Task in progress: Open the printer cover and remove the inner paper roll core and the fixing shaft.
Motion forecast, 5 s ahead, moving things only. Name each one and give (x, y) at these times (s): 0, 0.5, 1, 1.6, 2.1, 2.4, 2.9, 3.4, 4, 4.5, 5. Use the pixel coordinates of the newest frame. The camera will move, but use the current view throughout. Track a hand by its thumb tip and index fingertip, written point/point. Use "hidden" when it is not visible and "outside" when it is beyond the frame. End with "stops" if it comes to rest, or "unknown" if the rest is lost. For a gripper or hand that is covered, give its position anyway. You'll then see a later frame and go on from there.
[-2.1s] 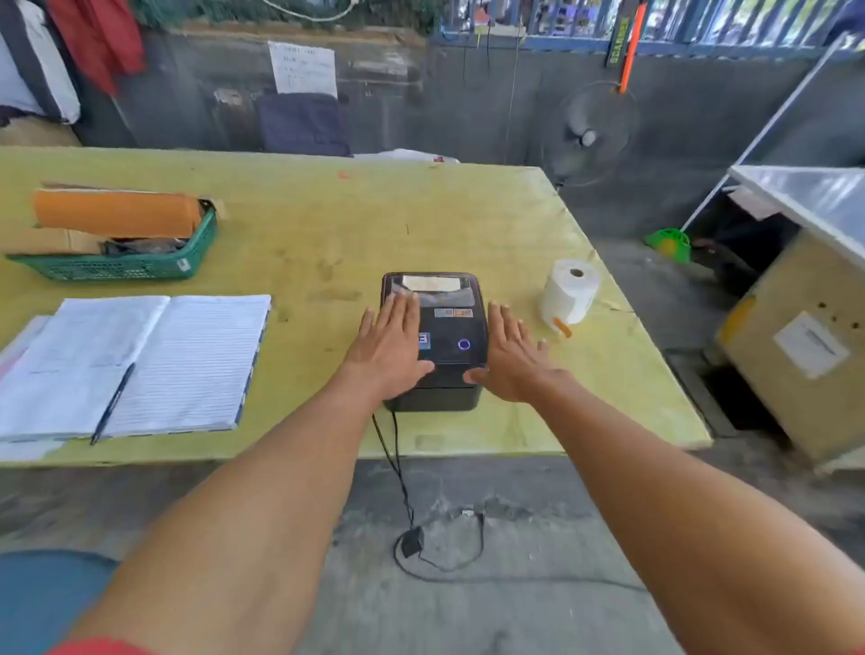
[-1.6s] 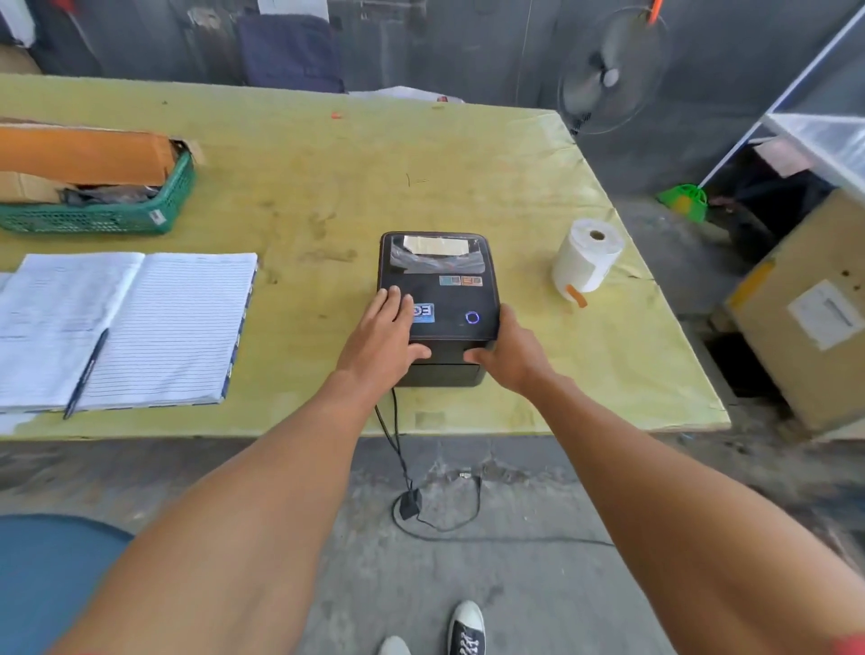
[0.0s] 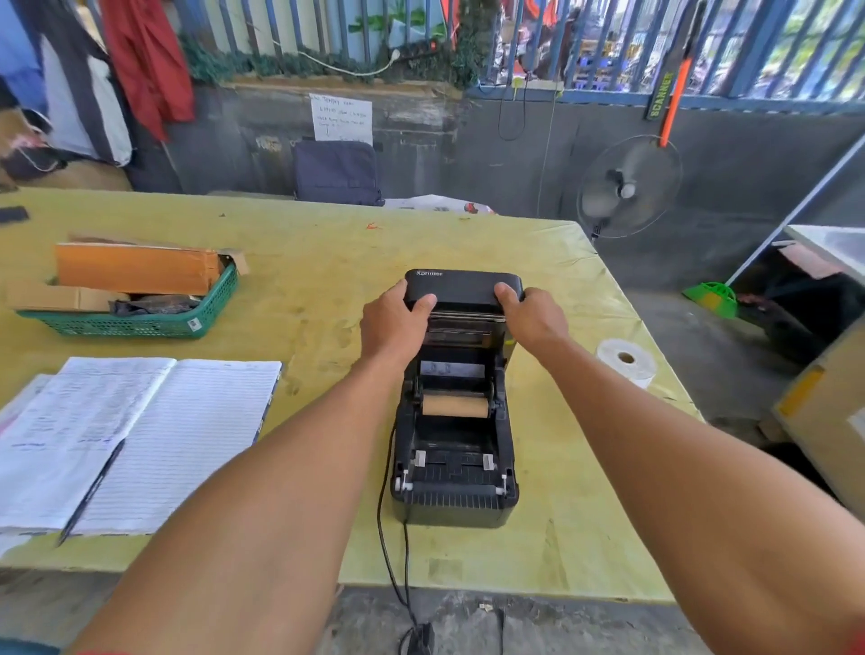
brown cardboard roll core: (454, 405) (454, 405) (454, 405) (456, 397) (496, 367) (557, 386) (614, 467) (617, 485) (600, 464) (573, 467) (601, 460)
black plastic fixing shaft: hidden hidden hidden hidden hidden hidden (658, 471) (657, 481) (645, 457) (653, 500) (654, 503)
black plastic side plate: (492, 402) (492, 402) (492, 402) (492, 391) (537, 376) (599, 397) (698, 480) (697, 505) (712, 503) stops
black plastic side plate: (419, 400) (419, 400) (419, 400) (422, 388) (461, 354) (516, 366) (577, 454) (580, 476) (565, 460) (542, 466) (567, 455)
left hand: (428, 291)/(399, 277) (423, 276)/(402, 270) (399, 388)/(407, 359) (424, 397)/(423, 386) (479, 348)/(478, 357) (553, 367)/(535, 371) (607, 452)/(589, 455) (609, 474)/(597, 479) (592, 455)/(577, 459) (562, 455)/(553, 464) (587, 445)/(580, 455)
right hand: (501, 281)/(512, 311) (500, 287)/(506, 305) (521, 400)/(505, 388) (485, 397)/(489, 384) (533, 365)/(528, 375) (592, 382)/(587, 398) (676, 473)/(691, 484) (672, 474)/(683, 472) (678, 451)/(668, 456) (645, 457)/(636, 456) (616, 452)/(611, 463)

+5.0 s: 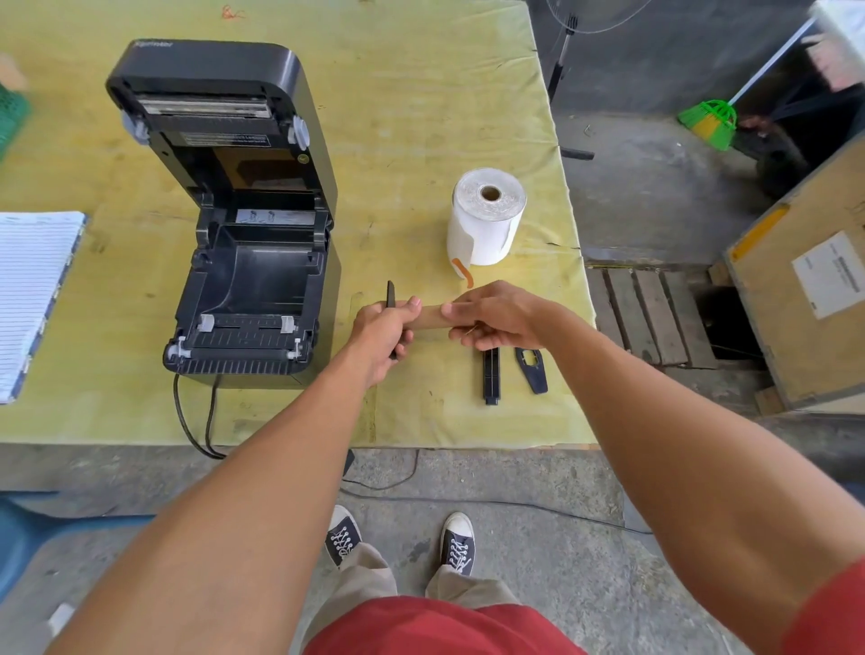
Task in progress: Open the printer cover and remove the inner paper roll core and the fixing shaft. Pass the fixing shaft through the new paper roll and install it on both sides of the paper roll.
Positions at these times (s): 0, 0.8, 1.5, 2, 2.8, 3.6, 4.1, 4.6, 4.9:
brown cardboard roll core: (431, 317) (501, 320) (463, 277) (432, 253) (455, 358) stops
black plastic side plate: (391, 313) (422, 361) stops
white paper roll: (485, 216) (485, 216) (485, 216) (485, 216) (485, 216) (485, 216) (491, 211) (492, 209) (481, 181)
small orange tape strip: (464, 271) (464, 271) (464, 271) (464, 271) (464, 271) (464, 271) (477, 271) (500, 245) (509, 173)
left hand: (419, 302)/(412, 312) (420, 353)/(405, 362) (406, 290)/(415, 293) (413, 261)/(411, 253) (458, 330)/(463, 324) (425, 248)/(431, 231) (473, 226)/(490, 186) (505, 224)/(484, 197) (487, 152)/(467, 182)
right hand: (441, 309)/(443, 320) (510, 306)/(511, 319) (476, 262)/(473, 275) (453, 240)/(453, 252) (448, 379)/(469, 384) (480, 280)/(496, 278) (476, 258)/(481, 265) (508, 243)/(512, 237) (506, 175)/(517, 166)

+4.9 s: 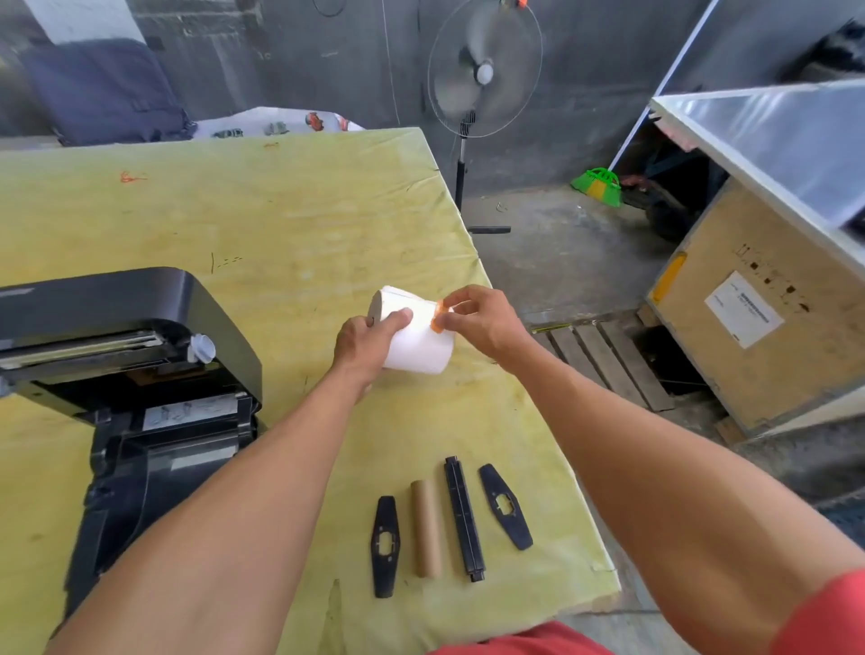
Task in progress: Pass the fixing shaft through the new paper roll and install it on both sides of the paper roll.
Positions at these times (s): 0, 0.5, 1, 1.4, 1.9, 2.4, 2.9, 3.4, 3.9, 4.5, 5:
black plastic fixing shaft: (464, 519) (464, 519) (464, 519) (464, 519) (464, 519) (464, 519) (464, 519) (464, 519) (464, 519) (474, 321) (461, 321)
white paper roll: (414, 331) (368, 320) (383, 340) (396, 333) (385, 334) (380, 338) (381, 357) (387, 384) (367, 385) (368, 346) (371, 345)
small orange tape strip: (439, 317) (390, 293) (432, 297) (473, 372) (455, 392) stops
left hand: (413, 310)/(399, 333) (347, 288)/(350, 316) (362, 310)/(360, 333) (375, 305)/(372, 327) (366, 311)/(365, 330) (360, 313)/(359, 332) (359, 323)/(356, 344) (368, 359)/(376, 375) (344, 360)/(346, 372) (345, 323)/(345, 340) (349, 320)/(348, 341)
right hand: (437, 322)/(446, 308) (399, 282)/(396, 289) (449, 292)/(443, 300) (481, 378)/(477, 378) (455, 396)/(460, 376) (452, 342)/(460, 340) (403, 353)/(428, 319) (420, 357)/(428, 361) (453, 488)/(467, 465) (500, 301)/(524, 298) (491, 306)/(513, 303)

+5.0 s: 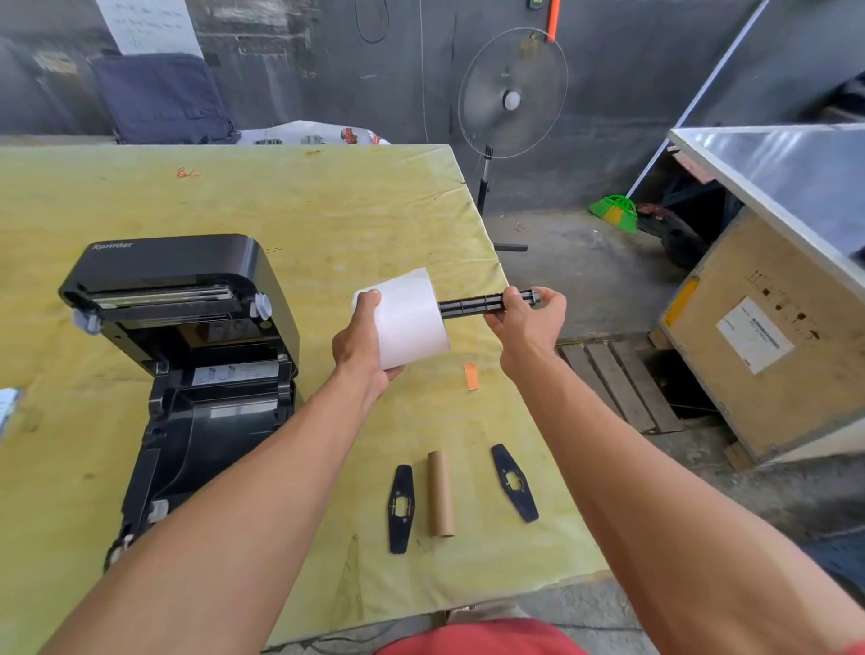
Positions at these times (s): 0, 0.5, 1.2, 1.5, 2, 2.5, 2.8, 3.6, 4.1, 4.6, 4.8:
black plastic fixing shaft: (484, 304) (453, 310) (459, 329) (464, 326) (455, 324) (447, 318) hidden hidden hidden hidden hidden
black plastic side plate: (514, 482) (514, 482) (514, 482) (514, 482) (502, 401) (440, 318) (435, 317) (427, 322) (438, 352) (468, 330) hidden
white paper roll: (403, 319) (408, 315) (415, 332) (419, 330) (410, 328) (400, 322) (396, 321) (385, 325) (388, 348) (413, 335) (433, 333)
left hand: (385, 295)/(381, 316) (387, 291)/(385, 311) (392, 308)/(385, 329) (396, 309)/(392, 324) (388, 305)/(385, 325) (378, 299)/(372, 322) (372, 299)/(367, 321) (364, 297)/(359, 322) (366, 319)/(368, 340) (391, 307)/(392, 331) (415, 301)/(401, 321)
right hand: (512, 293)/(532, 292) (458, 298)/(468, 301) (494, 399)/(496, 408) (490, 474)/(512, 448) (493, 393)/(499, 395) (471, 324)/(441, 314) (441, 320)/(440, 308) (429, 291)/(430, 331) (394, 306)/(424, 344) (411, 302)/(438, 327) (433, 296)/(448, 323)

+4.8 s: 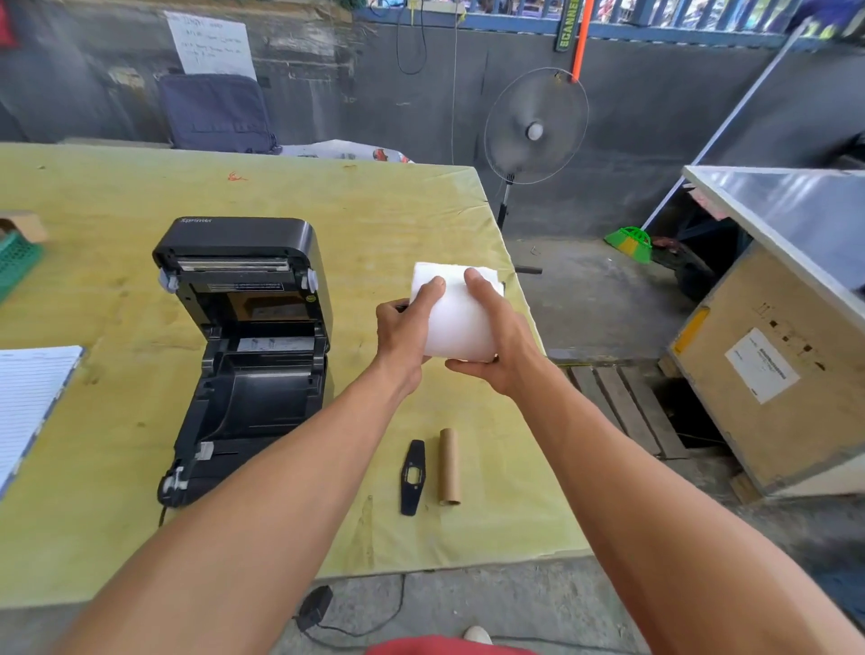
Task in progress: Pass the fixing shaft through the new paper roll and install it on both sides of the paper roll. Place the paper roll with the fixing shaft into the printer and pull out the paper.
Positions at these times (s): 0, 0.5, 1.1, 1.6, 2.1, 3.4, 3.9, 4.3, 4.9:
black plastic fixing shaft: hidden (435, 306) (439, 321) (391, 320) hidden hidden hidden hidden hidden
black plastic side plate: (412, 477) (412, 477) (394, 431) (388, 321) (380, 307) hidden hidden hidden hidden
white paper roll: (456, 312) (485, 309) (489, 321) (441, 318) (429, 306) (247, 343) (219, 363) (227, 366) (233, 368)
left hand: (442, 281)/(428, 302) (405, 405)/(387, 393) (402, 428)/(402, 438) (384, 333)/(393, 329) (381, 298)/(391, 318) (204, 329)/(224, 361) (177, 345)/(181, 384) (185, 362)/(208, 369) (197, 370)/(217, 364)
right hand: (459, 276)/(468, 309) (498, 285)/(494, 304) (499, 295)/(497, 313) (447, 287)/(458, 310) (433, 277)/(446, 301) (260, 319)/(304, 327) (220, 341)/(279, 354) (229, 358)/(280, 352) (240, 368)/(273, 356)

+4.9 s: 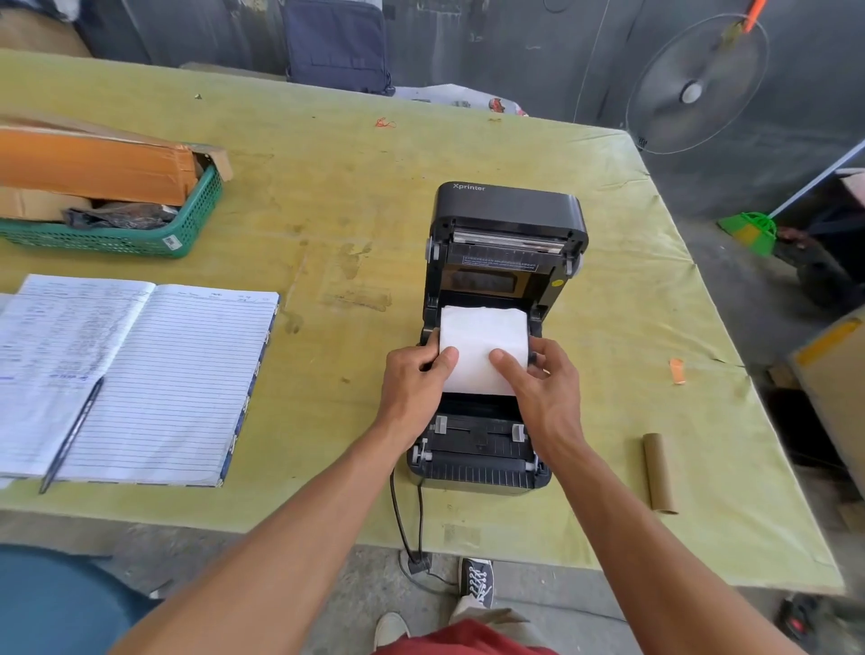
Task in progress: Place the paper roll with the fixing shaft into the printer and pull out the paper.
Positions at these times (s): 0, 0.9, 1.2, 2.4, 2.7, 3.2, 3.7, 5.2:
left hand: (452, 348)/(464, 343) (459, 356)/(458, 362) (454, 362)/(441, 385) (449, 398)/(457, 382) (444, 400)/(447, 405) (436, 402)/(447, 414) (460, 426)/(447, 433) (455, 417)/(456, 430)
right hand: (494, 351)/(514, 340) (497, 359)/(515, 357) (498, 360)/(515, 359) (505, 397)/(513, 391) (513, 417)/(513, 417) (522, 433)/(512, 431) (514, 438)/(510, 446) (510, 428)/(503, 435)

